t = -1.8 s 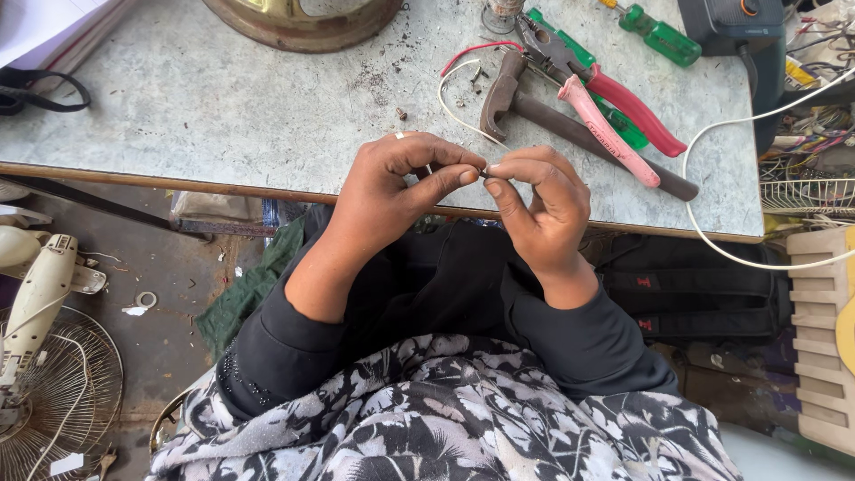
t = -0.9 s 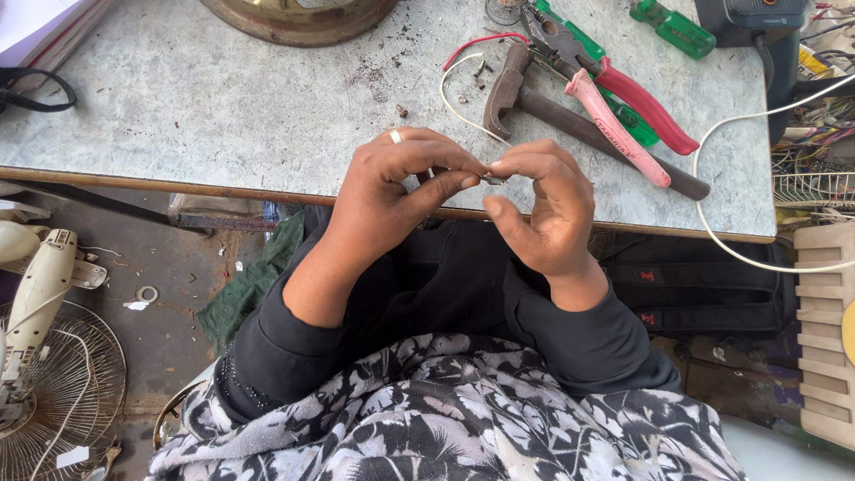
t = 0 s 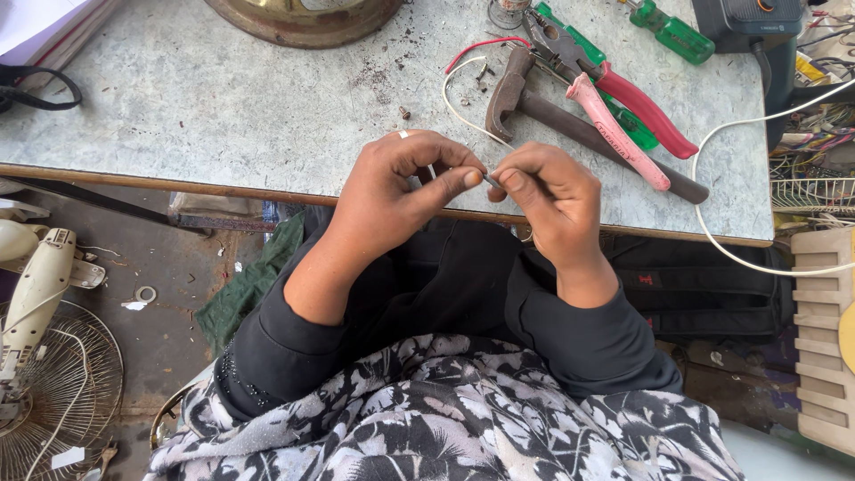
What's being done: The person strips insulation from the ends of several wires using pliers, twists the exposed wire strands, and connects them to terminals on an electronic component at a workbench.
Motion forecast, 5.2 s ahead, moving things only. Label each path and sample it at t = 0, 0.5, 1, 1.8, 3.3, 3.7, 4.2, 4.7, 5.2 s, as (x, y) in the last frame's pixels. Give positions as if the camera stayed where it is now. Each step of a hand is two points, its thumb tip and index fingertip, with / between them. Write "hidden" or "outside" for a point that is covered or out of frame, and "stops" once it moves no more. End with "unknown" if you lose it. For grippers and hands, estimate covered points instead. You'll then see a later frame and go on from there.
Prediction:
small metal screw: (490, 180) (484, 175) (476, 164) hidden (445, 123) (448, 113) (404, 87) hidden hidden
left hand: (473, 178)/(471, 172) (475, 176)/(471, 169) (461, 161)/(456, 156) (412, 111)/(408, 95) (437, 121)/(436, 104) (441, 120)/(442, 92) (392, 84)/(398, 66) outside outside
right hand: (507, 173)/(500, 177) (490, 184)/(496, 173) (492, 171)/(489, 162) (480, 69)/(475, 63) (466, 111)/(468, 103) (455, 118)/(458, 106) (421, 16)/outside (403, 12)/(396, 8) (409, 26)/(402, 7)

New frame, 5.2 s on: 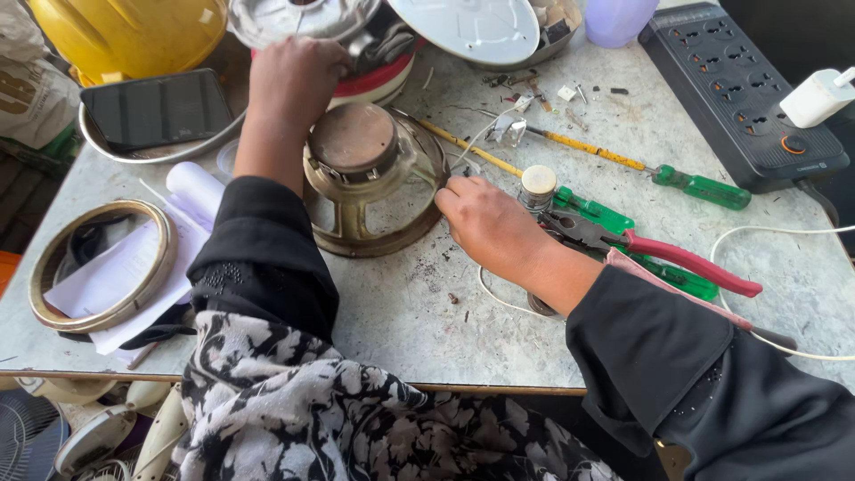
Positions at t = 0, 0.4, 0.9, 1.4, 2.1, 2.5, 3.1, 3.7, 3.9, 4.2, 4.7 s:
left hand: (341, 64)/(346, 64) (322, 64)/(337, 54) (418, 97)/(422, 74) (447, 114)/(444, 102) (319, 94)/(335, 86) (331, 86)/(342, 84) (335, 101)/(337, 77) (338, 108)/(326, 85) (425, 146)/(418, 120) (433, 160)/(440, 142) (404, 152)/(377, 100)
right hand: (457, 224)/(449, 214) (459, 218)/(449, 202) (481, 161)/(491, 132) (499, 149)/(520, 111) (484, 152)/(483, 153) (489, 151)/(487, 143) (496, 141)/(502, 112) (532, 196)/(529, 180) (544, 176)/(535, 168) (498, 180)/(472, 168) (512, 181)/(504, 181)

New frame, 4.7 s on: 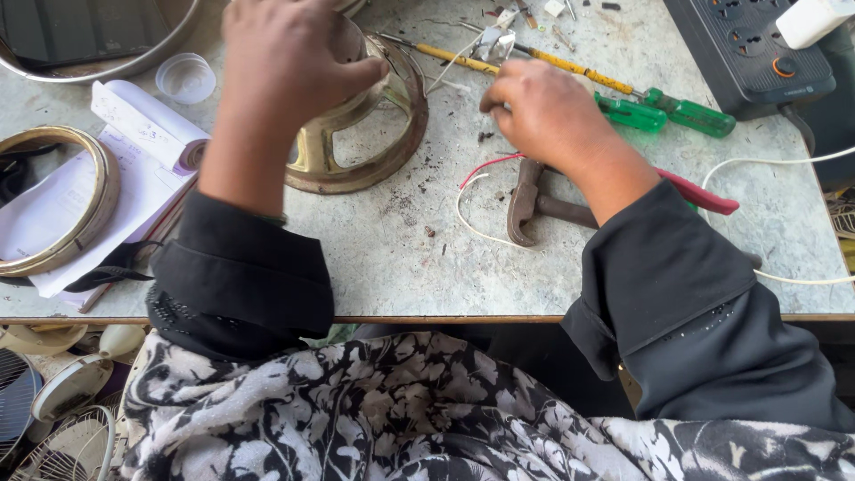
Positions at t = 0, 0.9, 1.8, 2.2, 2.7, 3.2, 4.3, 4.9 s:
small metal screw: hidden (480, 68) (483, 62) (483, 57) (473, 65) (480, 59) hidden (462, 81)
left hand: (378, 75)/(344, 8) (470, 83)/(470, 61) (460, 67)/(480, 57) (461, 59)/(477, 50) (453, 53)/(470, 75) (466, 61)/(468, 67) (502, 71)/(494, 60) (458, 74)/(455, 91)
right hand: (498, 111)/(490, 112) (486, 73)/(494, 51) (499, 56)/(494, 50) (497, 47)/(499, 42) (485, 70)/(489, 65) (489, 61)/(487, 66) (419, 79)/(426, 72) (468, 96)/(484, 85)

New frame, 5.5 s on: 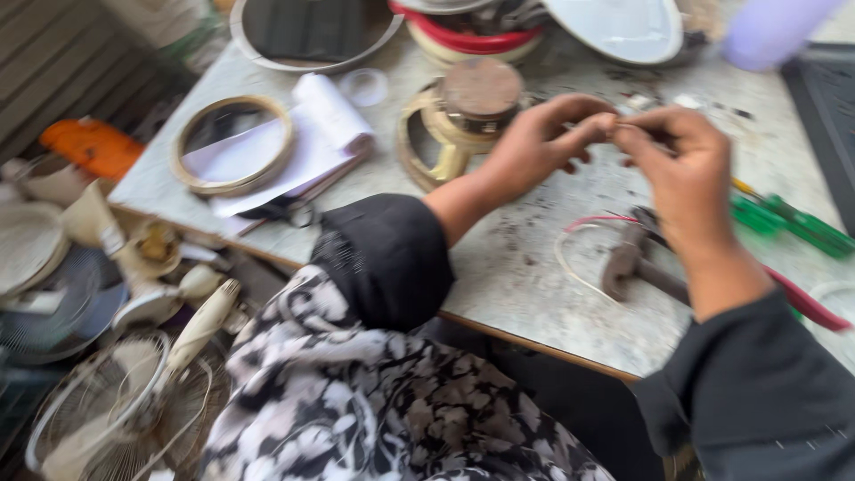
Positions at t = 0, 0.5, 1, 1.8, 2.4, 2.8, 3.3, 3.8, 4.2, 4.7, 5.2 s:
small metal screw: (616, 124) hidden hidden (606, 128) (602, 124) (602, 125) (597, 125) (596, 128) (606, 120) (616, 127) (626, 134)
left hand: (603, 126)/(607, 124) (623, 139)/(623, 127) (621, 139)/(626, 109) (603, 130)/(598, 116) (600, 122)/(586, 116) (597, 121)/(595, 107) (594, 115)/(577, 121) (599, 121)/(580, 121) (601, 123)/(589, 118) (611, 130)/(608, 123) (615, 145)/(622, 114)

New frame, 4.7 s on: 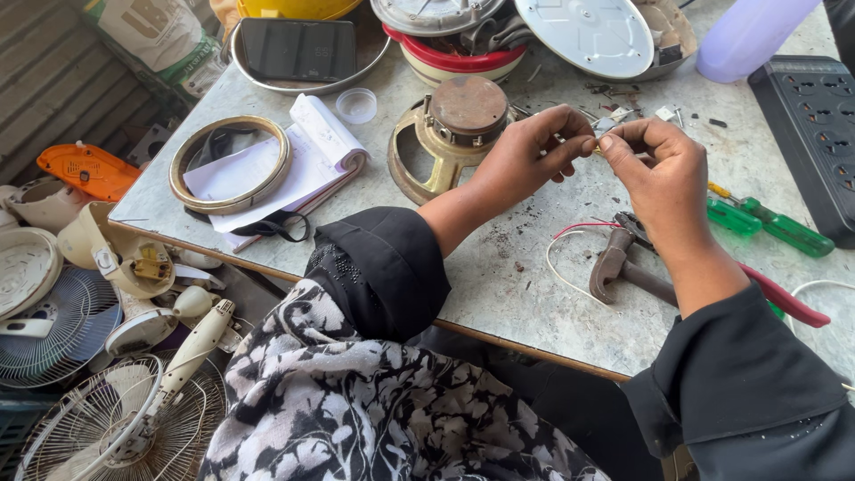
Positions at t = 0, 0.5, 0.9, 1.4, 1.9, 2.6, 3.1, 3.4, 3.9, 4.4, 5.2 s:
left hand: (592, 146)/(590, 139) (596, 159)/(602, 131) (580, 155)/(610, 133) (579, 154)/(592, 141) (581, 161)/(573, 153) (578, 150)/(590, 141) (575, 142)/(589, 129) (576, 139)/(579, 138) (576, 138)/(578, 142) (582, 145)/(579, 143) (578, 139)/(580, 134)
right hand: (607, 141)/(607, 144) (621, 145)/(616, 142) (609, 151)/(604, 145) (589, 157)/(588, 151) (597, 150)/(605, 149) (605, 137)/(596, 144) (591, 146)/(588, 146) (587, 147)/(590, 145) (580, 149)/(590, 147) (581, 146)/(595, 146) (583, 151)/(588, 144)

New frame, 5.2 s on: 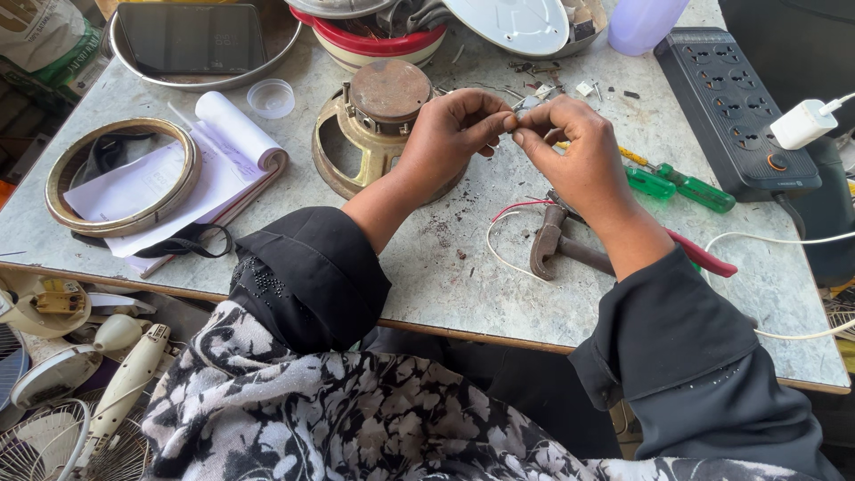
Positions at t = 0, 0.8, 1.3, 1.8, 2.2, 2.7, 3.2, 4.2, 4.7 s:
right hand: (517, 132)/(521, 126) (517, 133)/(527, 126) (514, 134)/(523, 130) (517, 132)/(520, 124) (514, 134)/(518, 127) (513, 128)/(521, 124) (515, 127)/(518, 127) (529, 115)/(526, 120) (538, 128)/(531, 134)

